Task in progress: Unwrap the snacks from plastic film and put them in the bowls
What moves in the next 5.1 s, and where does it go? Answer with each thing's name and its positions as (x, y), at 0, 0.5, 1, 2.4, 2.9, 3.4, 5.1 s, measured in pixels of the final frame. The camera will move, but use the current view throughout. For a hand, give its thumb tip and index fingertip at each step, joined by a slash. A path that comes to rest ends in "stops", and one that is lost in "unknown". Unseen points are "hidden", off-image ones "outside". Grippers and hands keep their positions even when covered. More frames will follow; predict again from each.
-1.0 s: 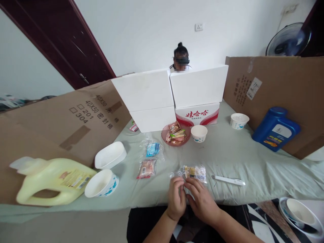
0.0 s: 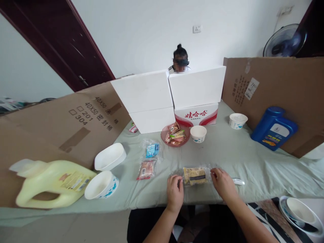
yellow snack packets: (195, 175) (193, 175) (194, 176) (190, 175) (184, 167) hidden (179, 137)
clear plastic film: (195, 176) (193, 176) (192, 180) (190, 175) (186, 176) (184, 177) (184, 170)
left hand: (180, 180)/(182, 179) (191, 204)/(197, 201) (188, 197)/(192, 198) (186, 182)/(190, 167) (179, 165)/(182, 161) unknown
right hand: (212, 173)/(211, 172) (199, 189)/(190, 185) (205, 193)/(204, 198) (187, 185)/(189, 167) (196, 181)/(195, 164) (196, 179)/(194, 165) (200, 168)/(200, 169)

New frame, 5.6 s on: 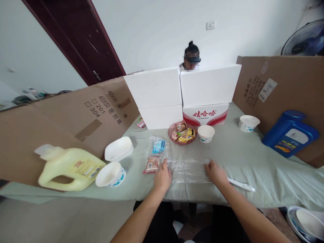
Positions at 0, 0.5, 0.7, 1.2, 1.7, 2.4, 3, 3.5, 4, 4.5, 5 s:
clear plastic film: (188, 171) (188, 172) (189, 172) (188, 171) (189, 172) (192, 177) (191, 170) (191, 169) (194, 169) (194, 169) (190, 169)
left hand: (167, 170)/(167, 160) (199, 185)/(201, 170) (199, 186)/(201, 170) (200, 186)/(202, 171) (198, 194)/(198, 173) (178, 194)/(180, 179) (170, 168)/(172, 168) (173, 165)/(173, 164) (199, 184)/(201, 169) (198, 184)/(197, 166) (174, 166)/(172, 159)
right hand: (206, 164)/(208, 168) (207, 164)/(209, 165) (210, 161)/(209, 161) (207, 159)/(205, 159) (212, 160)/(211, 159) (209, 193)/(204, 180) (211, 170)/(210, 172) (212, 167)/(210, 167) (217, 165)/(215, 164) (197, 177)/(201, 164) (203, 171)/(205, 164)

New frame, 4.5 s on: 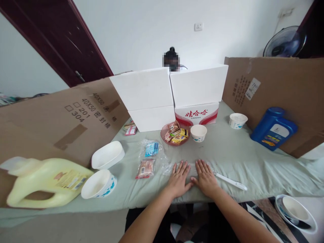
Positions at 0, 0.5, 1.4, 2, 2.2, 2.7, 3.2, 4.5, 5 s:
clear plastic film: (188, 169) (184, 170) (190, 169) (186, 172) (180, 172) (184, 172) (183, 170) (178, 168) (180, 170)
left hand: (193, 185)/(191, 167) (168, 168)/(166, 161) (173, 171)/(172, 167) (198, 185)/(199, 174) (195, 184)/(197, 172) (192, 181)/(195, 175) (195, 180)/(195, 176) (176, 174)/(173, 167) (178, 173)/(178, 168)
right hand: (191, 178)/(195, 163) (197, 171)/(198, 163) (212, 166)/(208, 162) (204, 167)/(202, 159) (192, 170)/(190, 165) (202, 169)/(198, 163) unknown

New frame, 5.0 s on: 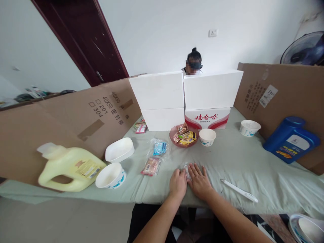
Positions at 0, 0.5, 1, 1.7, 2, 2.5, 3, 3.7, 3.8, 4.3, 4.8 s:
clear plastic film: (187, 172) (188, 172) (205, 134) hidden hidden hidden hidden hidden hidden hidden hidden
blue snack packets: (160, 148) (160, 148) (160, 148) (160, 148) (160, 148) (160, 148) (165, 152) (178, 157) (179, 160) (182, 166) (187, 173)
clear plastic film: (160, 148) (160, 148) (160, 148) (160, 148) (160, 148) (161, 148) (166, 152) (177, 157) (179, 159) (182, 166) (187, 173)
left hand: (184, 174)/(185, 169) (182, 175)/(184, 172) (183, 177)/(184, 174) (184, 177)/(185, 175) (168, 157)/(169, 154) (163, 146)/(157, 145) (165, 144)/(162, 144) (178, 159)/(176, 159) (178, 163)/(175, 163) (171, 168)/(170, 170) (174, 171)/(176, 167)
right hand: (188, 180)/(187, 167) (192, 177)/(187, 176) (204, 134)/(204, 132) (201, 155)/(197, 156) (195, 179)/(190, 180) (195, 179)/(190, 180) (189, 175)/(187, 169) (183, 161)/(182, 163) (182, 169)/(182, 166) (192, 169)/(191, 173) (196, 168)/(196, 165)

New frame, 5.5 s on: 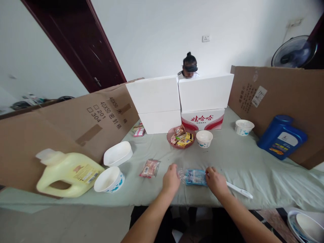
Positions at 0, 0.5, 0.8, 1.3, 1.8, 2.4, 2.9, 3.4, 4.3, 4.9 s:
white utility knife: (236, 189) (236, 189) (233, 185) (206, 177) (233, 183) stops
clear plastic film: (192, 177) (195, 175) (196, 175) (194, 174) (196, 175) (184, 173) (189, 176) (187, 182) (190, 178) (192, 173)
left hand: (176, 174)/(177, 169) (202, 190)/(205, 179) (205, 192)/(204, 179) (204, 193)/(203, 180) (202, 192)/(204, 180) (170, 175)/(170, 168) (185, 187)/(189, 187) (184, 196)/(186, 200) (186, 177)/(189, 174) (195, 179)/(189, 170)
right hand: (208, 174)/(206, 174) (213, 184)/(206, 169) (234, 185)/(229, 181) (202, 177)/(195, 175) (233, 182)/(225, 179) (198, 181)/(194, 172) (205, 192)/(203, 196) (208, 193)/(204, 189) (198, 184)/(195, 176) (196, 187)/(201, 169)

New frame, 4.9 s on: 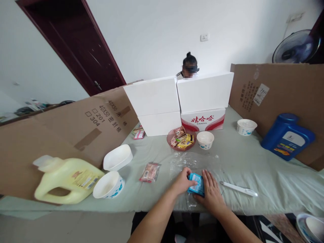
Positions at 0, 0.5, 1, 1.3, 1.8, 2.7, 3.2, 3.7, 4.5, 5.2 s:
blue snack packets: (196, 184) (178, 139) stops
clear plastic film: (193, 177) (188, 183) (194, 188) (193, 190) (198, 183) (193, 173) (191, 171) (192, 172) (190, 179) (189, 176)
left hand: (196, 183)/(190, 174) (176, 145)/(173, 143) (171, 221)/(174, 209) (169, 194)/(169, 197) (177, 174)/(177, 175) (173, 170)/(170, 169) (196, 180)/(195, 167) (183, 179)/(181, 167) (166, 187)/(167, 188) (168, 172)/(168, 171)
right hand: (198, 191)/(202, 172) (196, 192)/(200, 176) (216, 211)/(212, 213) (217, 192)/(213, 195) (220, 179)/(220, 181) (213, 166)/(215, 168) (207, 164)/(208, 162) (204, 176)/(202, 163) (213, 191)/(211, 187) (211, 173)/(207, 167)

